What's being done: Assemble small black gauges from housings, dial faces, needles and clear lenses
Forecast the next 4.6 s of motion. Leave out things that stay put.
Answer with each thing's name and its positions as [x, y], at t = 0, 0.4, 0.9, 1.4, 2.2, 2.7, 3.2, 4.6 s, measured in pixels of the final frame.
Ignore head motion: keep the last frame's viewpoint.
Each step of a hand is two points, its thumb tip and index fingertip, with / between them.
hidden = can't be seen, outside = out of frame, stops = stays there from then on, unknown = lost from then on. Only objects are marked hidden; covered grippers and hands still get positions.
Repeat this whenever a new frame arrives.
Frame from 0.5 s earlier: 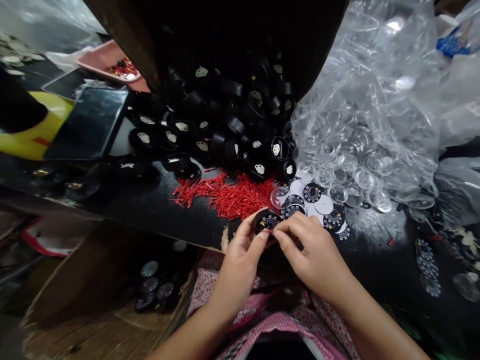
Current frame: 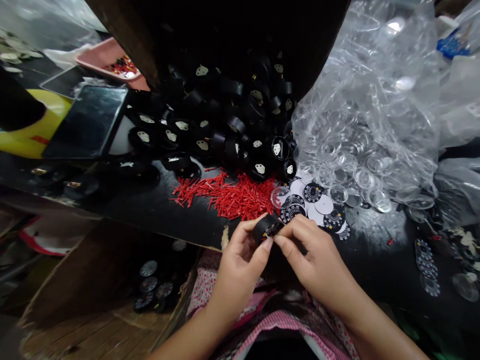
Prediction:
black gauge housing with dial: [266, 228] [266, 235] [268, 225] [260, 225] [280, 244] [264, 243] hidden hidden
red gauge needle: [271, 235] [268, 232] [263, 229] [259, 226] hidden hidden hidden hidden
clear round lens: [280, 197] [280, 197] [280, 197] [278, 197] [282, 246] hidden hidden hidden
left hand: [271, 235]/[269, 225] [270, 239]/[268, 225] [267, 231]/[268, 216] [245, 216]/[261, 212] [284, 245]/[282, 220] [261, 253]/[262, 233] [217, 274]/[229, 252] [183, 157]/[162, 144]
right hand: [279, 236]/[282, 250] [278, 239]/[281, 255] [277, 229]/[274, 235] [281, 210]/[277, 187] [289, 216]/[286, 232] [266, 216]/[269, 238] [304, 216]/[292, 203] unknown

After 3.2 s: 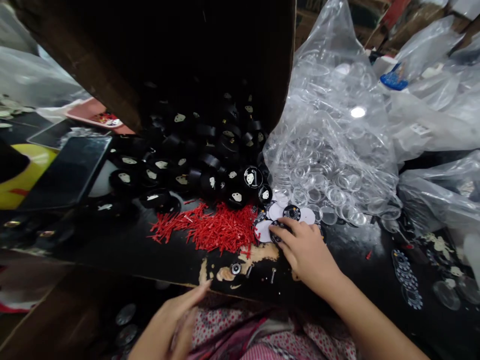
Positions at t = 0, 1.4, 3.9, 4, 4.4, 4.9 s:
black gauge housing: hidden [154, 200] [124, 188] [137, 194] [135, 208] [120, 216]
left hand: [194, 314]/[207, 288] [162, 195]/[141, 184] [131, 183]/[123, 171] [144, 191]/[135, 178] [136, 203]/[134, 188] [124, 210]/[127, 193]

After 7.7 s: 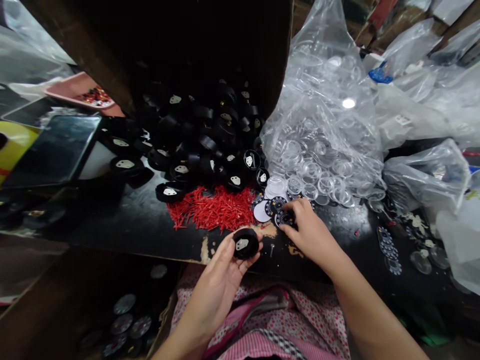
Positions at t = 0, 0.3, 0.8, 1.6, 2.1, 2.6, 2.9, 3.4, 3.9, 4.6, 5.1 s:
black gauge housing: [245, 244] [243, 245] [253, 239] [240, 252] [235, 238] [243, 236] [245, 237] [244, 246] [248, 237] [255, 236] [251, 243]
black printed dial face: [283, 217] [277, 227] [256, 239] [242, 253] [235, 238] [245, 235] [249, 237] hidden hidden [255, 236] [253, 244]
red gauge needle: hidden hidden hidden [262, 227] [254, 234] [245, 243] [250, 243] hidden hidden [255, 236] hidden
clear round lens: hidden hidden hidden hidden hidden hidden hidden hidden hidden [301, 186] [251, 242]
left hand: [233, 236]/[246, 232] [229, 235]/[249, 231] [243, 242]/[248, 227] [245, 254]/[244, 240] [236, 239]/[244, 230] [241, 238]/[237, 221] [250, 242]/[250, 229] [249, 254]/[247, 237] [248, 246]/[248, 227] [243, 230]/[256, 227] [251, 240]/[256, 224]
right hand: [284, 223]/[283, 210] [277, 226]/[275, 213] [266, 229]/[265, 228] [272, 235]/[266, 235] [258, 236]/[257, 238] [254, 244]/[255, 251] [257, 242]/[257, 250] [256, 250]/[260, 263] [256, 242]/[254, 245] [300, 182]/[299, 177] [260, 239]/[251, 233]

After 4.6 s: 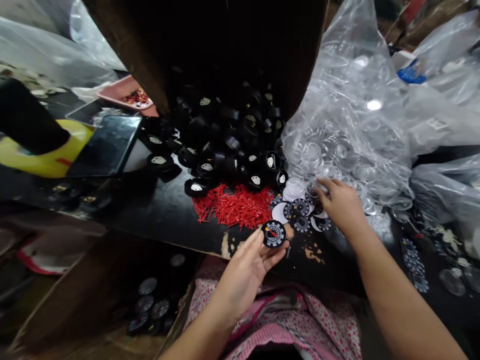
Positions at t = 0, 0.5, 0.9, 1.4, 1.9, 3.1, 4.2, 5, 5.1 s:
black gauge housing: [273, 235] [270, 242] [269, 250] hidden hidden hidden hidden hidden hidden
black gauge housing: [197, 188] [197, 188] [197, 188] [189, 189] [254, 247] [267, 237] [238, 238] [246, 247] [244, 246]
black printed dial face: hidden hidden hidden hidden hidden [270, 239] [239, 237] [247, 249] [246, 248]
clear round lens: [318, 189] [271, 241] [270, 252] hidden hidden hidden hidden hidden hidden
left hand: [262, 228]/[274, 226] [270, 238]/[274, 223] [272, 256]/[274, 233] [200, 198]/[177, 177] [254, 248]/[256, 232] [263, 237]/[267, 222] [239, 239]/[246, 233] [243, 250]/[243, 231] [243, 248]/[244, 231]
right hand: [318, 185]/[316, 180] [280, 239]/[271, 232] [271, 223]/[271, 243] [243, 256]/[244, 266] [267, 229]/[266, 238] [273, 226]/[276, 229] [261, 236]/[258, 237] [268, 240]/[264, 239] [268, 240]/[265, 241]

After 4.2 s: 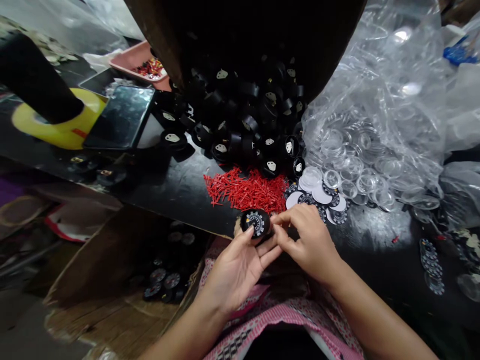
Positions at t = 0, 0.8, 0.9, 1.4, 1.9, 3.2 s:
black gauge housing: [255, 225] [264, 234] [264, 233] [274, 224] [273, 231] [286, 226]
black printed dial face: [255, 224] [263, 236] [262, 235] [275, 223] hidden [283, 227]
left hand: [254, 226]/[262, 220] [259, 237]/[259, 219] [259, 235]/[259, 218] [276, 231]/[276, 216] [273, 238]/[275, 224] [274, 223]/[281, 215]
right hand: [277, 224]/[274, 226] [285, 230]/[280, 228] [285, 229]/[281, 230] [284, 229]/[283, 237] [282, 237]/[288, 251] [337, 182]/[335, 174]

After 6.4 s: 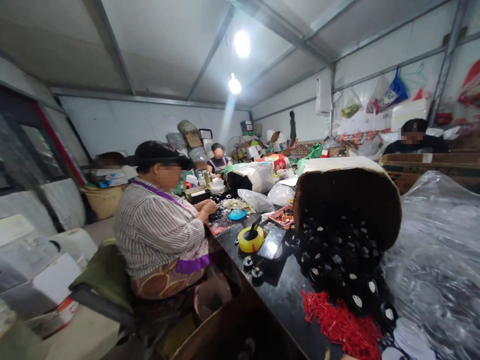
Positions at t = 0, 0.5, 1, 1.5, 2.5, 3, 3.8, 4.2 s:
black gauge housing: hidden hidden outside outside outside [379, 354] outside outside

